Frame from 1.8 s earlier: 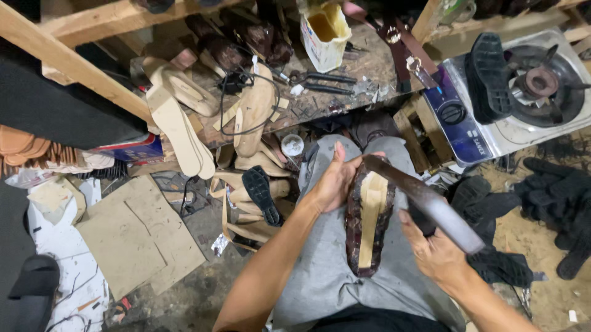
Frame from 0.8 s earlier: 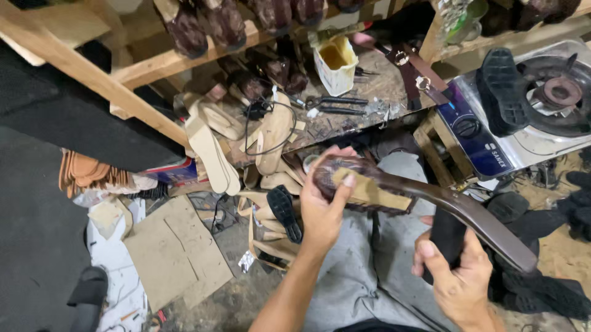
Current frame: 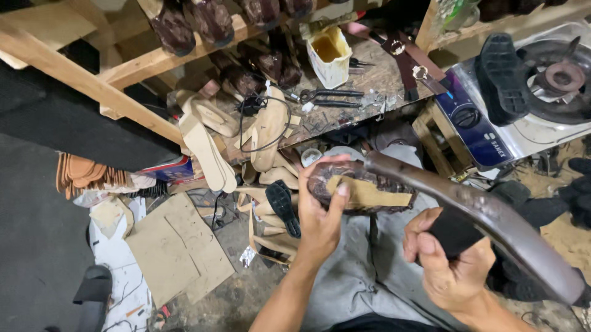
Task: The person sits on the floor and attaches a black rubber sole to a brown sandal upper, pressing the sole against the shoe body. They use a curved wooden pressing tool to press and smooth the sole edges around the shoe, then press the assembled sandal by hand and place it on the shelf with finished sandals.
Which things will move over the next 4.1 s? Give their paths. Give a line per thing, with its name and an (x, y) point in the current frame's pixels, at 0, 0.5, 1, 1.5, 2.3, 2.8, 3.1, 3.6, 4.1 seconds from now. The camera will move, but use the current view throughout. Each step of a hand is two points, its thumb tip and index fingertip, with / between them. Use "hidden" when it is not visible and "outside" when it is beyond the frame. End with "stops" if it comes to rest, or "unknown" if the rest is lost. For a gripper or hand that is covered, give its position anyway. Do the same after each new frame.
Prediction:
brown shoe upper on wooden last: (362, 189) (346, 188) (332, 190) (338, 197) (334, 194) (332, 189) (330, 187) (330, 178) (343, 169)
curved hammer tool with black handle: (466, 210) (411, 190) (395, 199) (435, 172) (427, 217) (429, 218) (427, 217) (497, 248) (508, 252)
left hand: (346, 185)/(329, 160) (319, 182)/(304, 161) (302, 183)/(290, 164) (297, 193)/(287, 170) (292, 187)/(287, 167) (288, 180)/(283, 163) (286, 178)/(282, 161) (281, 167)/(274, 152) (297, 149)/(292, 150)
right hand: (427, 227)/(429, 214) (388, 223)/(391, 224) (375, 233)/(378, 231) (419, 208)/(415, 221) (395, 230)/(396, 227) (401, 238)/(412, 223) (399, 239)/(407, 237) (452, 261)/(447, 255) (455, 270)/(457, 256)

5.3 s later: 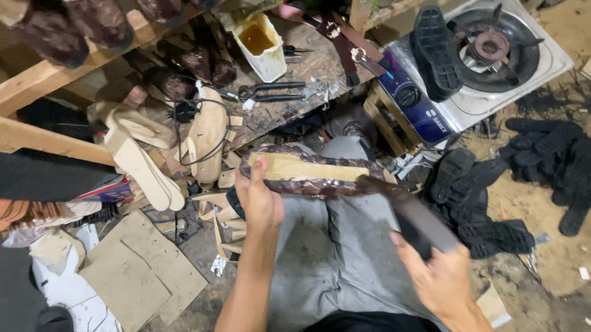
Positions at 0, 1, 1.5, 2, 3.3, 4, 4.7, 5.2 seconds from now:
brown shoe upper on wooden last: (312, 173) (303, 182) (318, 190) (332, 203) (402, 213) (393, 205) (336, 222) (328, 219)
curved hammer tool with black handle: (416, 217) (382, 326) stops
black rubber sole: hidden hidden (239, 217) (239, 217) (257, 206) (269, 224) (373, 185) (398, 183)
left hand: (260, 158)/(255, 150) (236, 150)/(240, 124) (266, 166)/(267, 153) (325, 184)/(316, 159) (281, 209)/(255, 213) (273, 251)/(265, 220) (314, 199)/(316, 173) (329, 181)/(328, 166)
right hand: (393, 242)/(402, 227) (406, 262)/(427, 216) (366, 232)/(384, 195) (369, 235)/(390, 184) (444, 169)/(440, 164) (429, 160)/(426, 153) (392, 188)/(363, 153) (421, 173)/(384, 149)

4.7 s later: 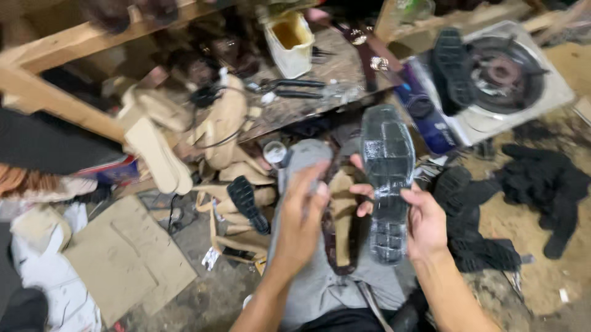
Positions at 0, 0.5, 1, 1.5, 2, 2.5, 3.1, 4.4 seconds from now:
brown shoe upper on wooden last: (342, 219) (330, 219) (302, 190) (302, 172) (312, 166) (312, 164) (310, 172) (268, 182)
black rubber sole: (388, 183) (409, 184) (404, 175) (344, 197) (335, 199) (334, 200) (330, 204) (264, 204)
left hand: (322, 194)/(325, 170) (334, 181)/(334, 167) (302, 176)/(285, 143) (309, 167)/(292, 134) (329, 173)/(312, 139) (327, 171)/(314, 141) (319, 177)/(311, 153) (213, 173)/(219, 158)
right hand: (401, 191)/(373, 156) (426, 181)/(392, 155) (397, 190)/(379, 172) (358, 188)/(348, 185) (353, 186)/(347, 188) (355, 185)/(347, 189) (348, 193)/(341, 196) (281, 212)/(293, 219)

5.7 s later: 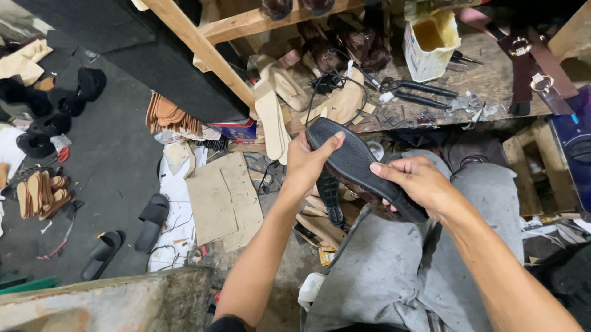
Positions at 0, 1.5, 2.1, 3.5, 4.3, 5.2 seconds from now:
brown shoe upper on wooden last: (369, 194) (362, 181) (427, 236) (444, 269) (440, 273) (489, 228)
black rubber sole: (362, 168) (349, 191) (428, 269) (435, 319) (429, 326) (478, 268)
left hand: (340, 137)/(336, 136) (357, 195)/(341, 164) (376, 280)/(358, 244) (426, 299)/(418, 277) (457, 301)/(453, 238) (501, 287)/(523, 245)
right hand: (374, 169)/(376, 188) (370, 204)/(386, 221) (467, 280)/(507, 253) outside/(480, 298) (448, 331)/(499, 239) (501, 278)/(528, 268)

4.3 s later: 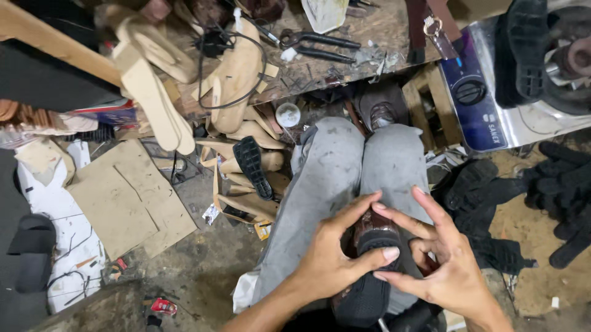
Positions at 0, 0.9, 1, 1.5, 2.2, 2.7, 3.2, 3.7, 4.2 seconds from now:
brown shoe upper on wooden last: (371, 231) (407, 184) (393, 184) (357, 181) (343, 167) (344, 171) (352, 173) (328, 174) (323, 176)
black rubber sole: (369, 281) (403, 223) (391, 220) (354, 215) (344, 183) (345, 191) (355, 191) (331, 196) (325, 197)
left hand: (389, 256)/(378, 196) (424, 240)/(439, 203) (409, 237)/(415, 197) (367, 227)/(361, 189) (333, 193)/(320, 165) (328, 193)/(314, 168) (350, 195)/(337, 168) (372, 197)/(372, 166) (378, 198)/(380, 171)
right hand: (384, 277)/(414, 186) (420, 221)/(438, 209) (406, 219)/(426, 205) (366, 216)/(385, 198) (347, 190)/(352, 178) (362, 194)/(373, 178) (370, 197)/(383, 181) (384, 195)/(396, 180) (385, 195)/(397, 184)

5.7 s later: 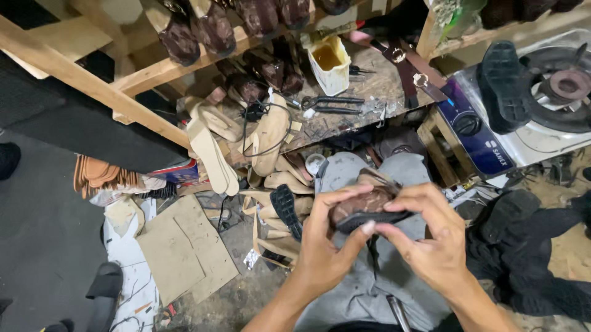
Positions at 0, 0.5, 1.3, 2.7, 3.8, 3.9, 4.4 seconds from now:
brown shoe upper on wooden last: (366, 201) (373, 207) (360, 208) (367, 208) (367, 208) (365, 212) (361, 214)
black rubber sole: (369, 220) (362, 238) (363, 232) (376, 229) (373, 229) (370, 235) (364, 236)
left hand: (371, 226)/(354, 194) (378, 236)/(370, 213) (353, 235)/(344, 209) (378, 236)/(366, 227) (372, 240)/(364, 206) (366, 244)/(354, 209) (351, 239)/(340, 211)
right hand: (379, 225)/(393, 204) (383, 240)/(394, 227) (365, 231)/(382, 207) (402, 232)/(406, 215) (391, 231)/(382, 201) (387, 240)/(376, 205) (379, 235)/(379, 204)

